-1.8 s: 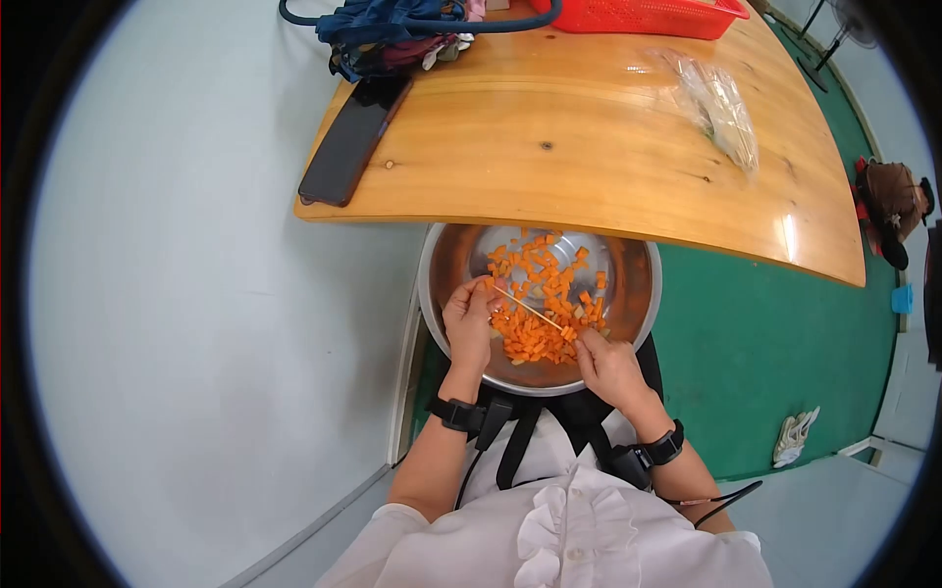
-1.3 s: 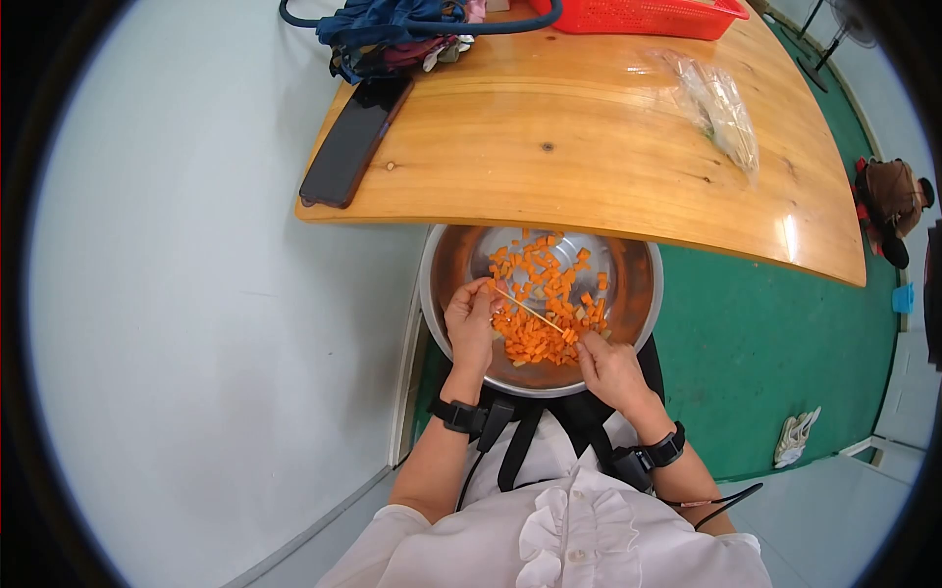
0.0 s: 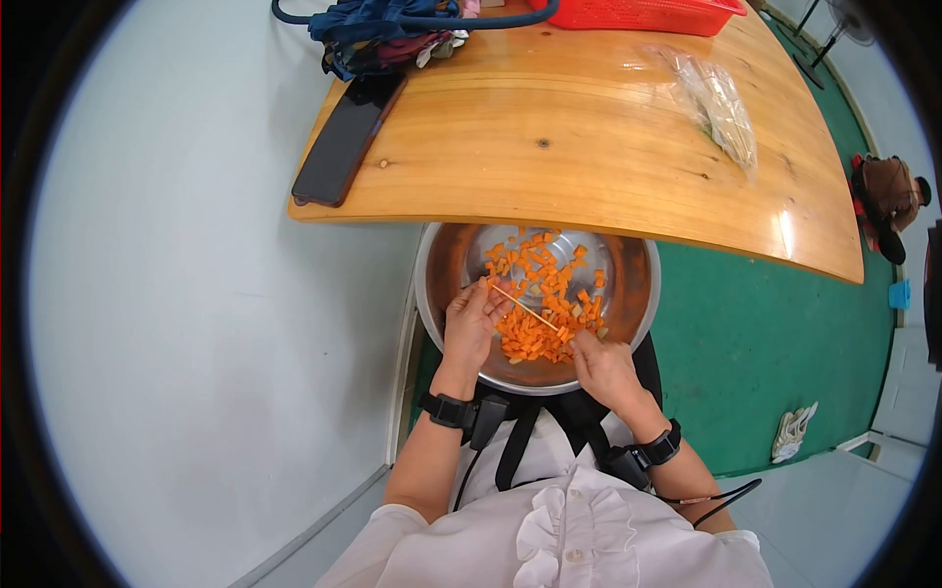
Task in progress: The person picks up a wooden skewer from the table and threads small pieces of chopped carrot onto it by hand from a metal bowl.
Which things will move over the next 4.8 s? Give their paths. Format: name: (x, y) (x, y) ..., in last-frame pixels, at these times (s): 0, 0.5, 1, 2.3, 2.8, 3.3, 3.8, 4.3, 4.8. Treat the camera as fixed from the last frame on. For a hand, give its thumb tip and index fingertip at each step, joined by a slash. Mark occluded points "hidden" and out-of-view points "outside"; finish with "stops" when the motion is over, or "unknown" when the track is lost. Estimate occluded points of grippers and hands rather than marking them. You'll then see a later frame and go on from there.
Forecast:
wooden skewer with carrot pieces: (530, 312) (530, 313) (530, 309) (552, 278) (575, 275) stops
left hand: (481, 280)/(497, 278) (484, 282)/(498, 281) (484, 279)/(498, 283) (507, 303)/(506, 290) (534, 337)/(536, 315) (571, 342)/(582, 329) (500, 314)/(510, 308) (522, 343)/(529, 327) (489, 305)/(497, 281)
right hand: (574, 347)/(581, 349) (574, 348)/(581, 354) (572, 346)/(576, 348) (585, 323)/(590, 327) (600, 319)/(597, 325) stops

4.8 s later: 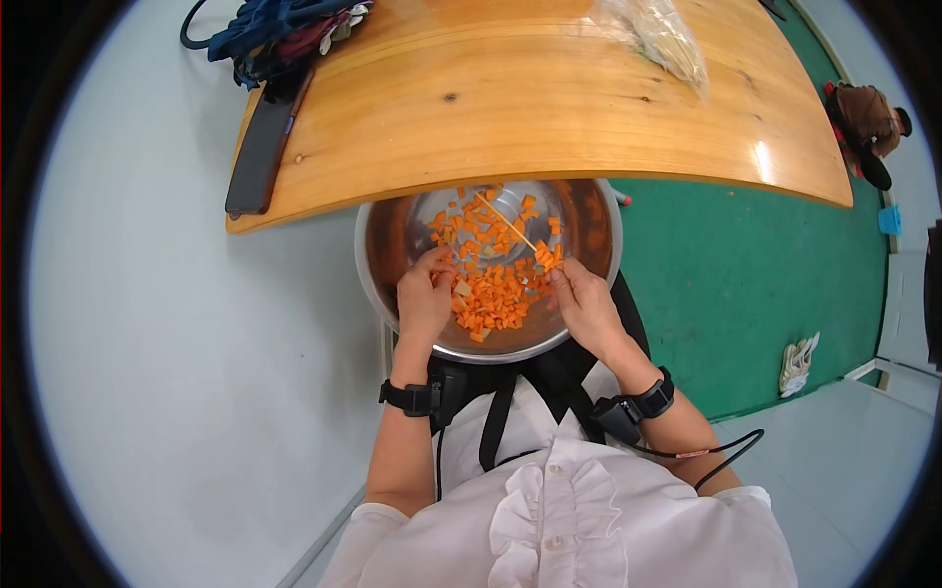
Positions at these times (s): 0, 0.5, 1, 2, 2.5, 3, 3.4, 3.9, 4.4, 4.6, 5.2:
wooden skewer with carrot pieces: (518, 234) (510, 231) (508, 236) (489, 273) (488, 273) (498, 249) (495, 251) (496, 253) (491, 267) stops
left hand: (443, 277)/(447, 251) (444, 266)/(445, 253) (428, 253)/(440, 245) (430, 254)/(435, 238) (431, 254)/(434, 240) (453, 264)/(451, 248) (471, 258)/(465, 239) (464, 261)/(462, 252) (444, 253)/(442, 242) stops
right hand: (556, 270)/(554, 281) (551, 274)/(554, 283) (550, 276)/(555, 287) (543, 296)/(547, 297) (542, 297)/(548, 300) (547, 284)/(553, 288) (546, 284)/(555, 290) (545, 284)/(550, 290) (544, 296)/(547, 297) stops

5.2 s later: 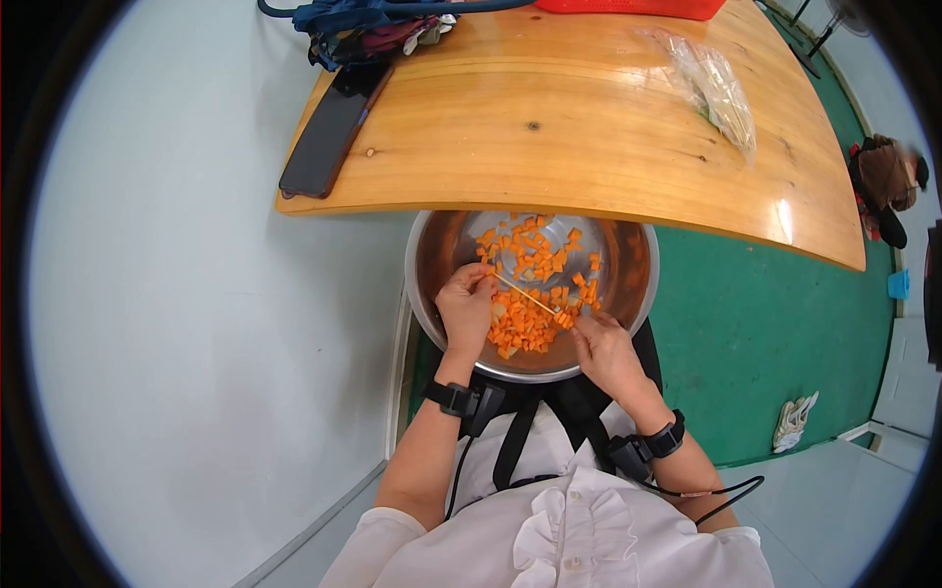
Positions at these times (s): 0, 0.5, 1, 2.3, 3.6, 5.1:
wooden skewer with carrot pieces: (531, 298) (533, 300) (532, 306) (535, 303) (571, 262) (538, 289)
small carrot piece: (490, 270) (493, 275) (494, 277) (540, 308) hidden hidden
left hand: (486, 278)/(489, 268) (489, 283)/(492, 272) (491, 285)/(494, 276) (524, 312)/(533, 301) (547, 335)/(561, 329) (497, 278)/(499, 265)
right hand: (579, 332)/(582, 334) (578, 333)/(583, 333) (573, 337)/(578, 339) (572, 334)/(579, 346) (599, 307)/(596, 316) (584, 323)/(589, 327)

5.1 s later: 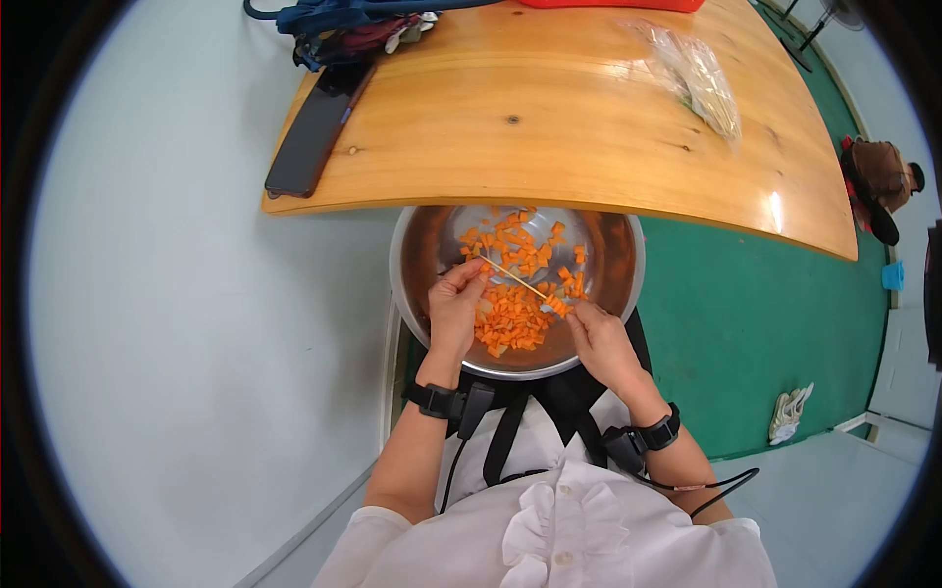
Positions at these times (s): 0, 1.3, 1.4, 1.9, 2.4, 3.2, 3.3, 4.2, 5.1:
small carrot piece: (484, 265) (478, 265) (478, 265) (482, 268) (480, 266) (478, 273) (478, 273) (520, 293) (531, 298)
left hand: (483, 274)/(485, 261) (469, 266)/(475, 259) (469, 267)/(475, 259) (475, 269)/(479, 264) (473, 260)/(484, 265) (474, 269)/(489, 273) (473, 267)/(488, 272) (510, 282)/(524, 283) (518, 292)/(529, 292)
right hand: (572, 317)/(577, 321) (569, 322)/(577, 326) (570, 323)/(576, 327) (568, 323)/(571, 327) (565, 323)/(568, 327) (564, 329)/(564, 332) (567, 327)/(566, 331) (553, 321)/(554, 324) (562, 316)/(565, 316)

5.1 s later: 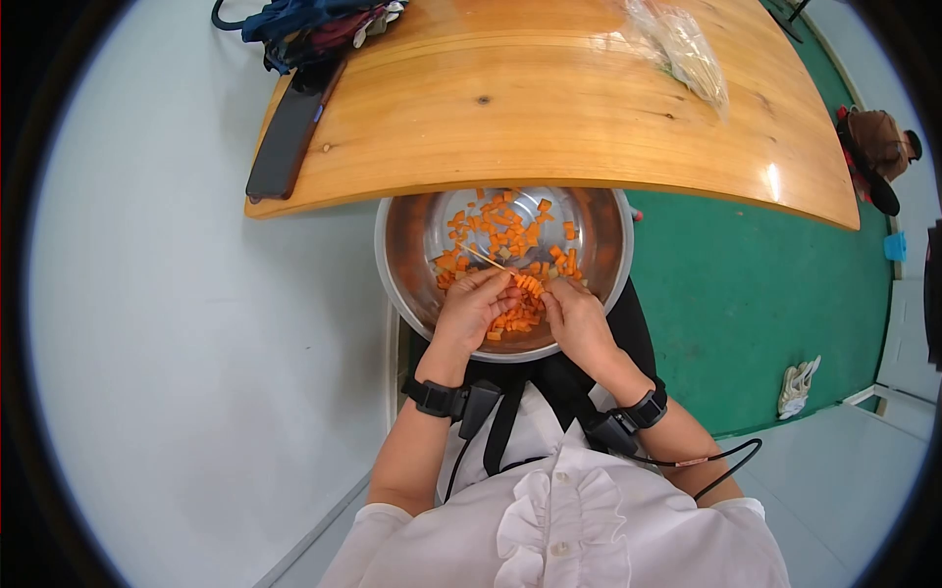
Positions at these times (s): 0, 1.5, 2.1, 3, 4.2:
wooden skewer with carrot pieces: (502, 268) (528, 243) (498, 267) stops
small carrot piece: hidden (492, 227) (455, 236) (455, 240) (459, 246)
left hand: (502, 273)/(515, 272) (489, 233)/(485, 221) (452, 243)/(451, 232) (453, 249)/(451, 237) (452, 250)/(456, 244)

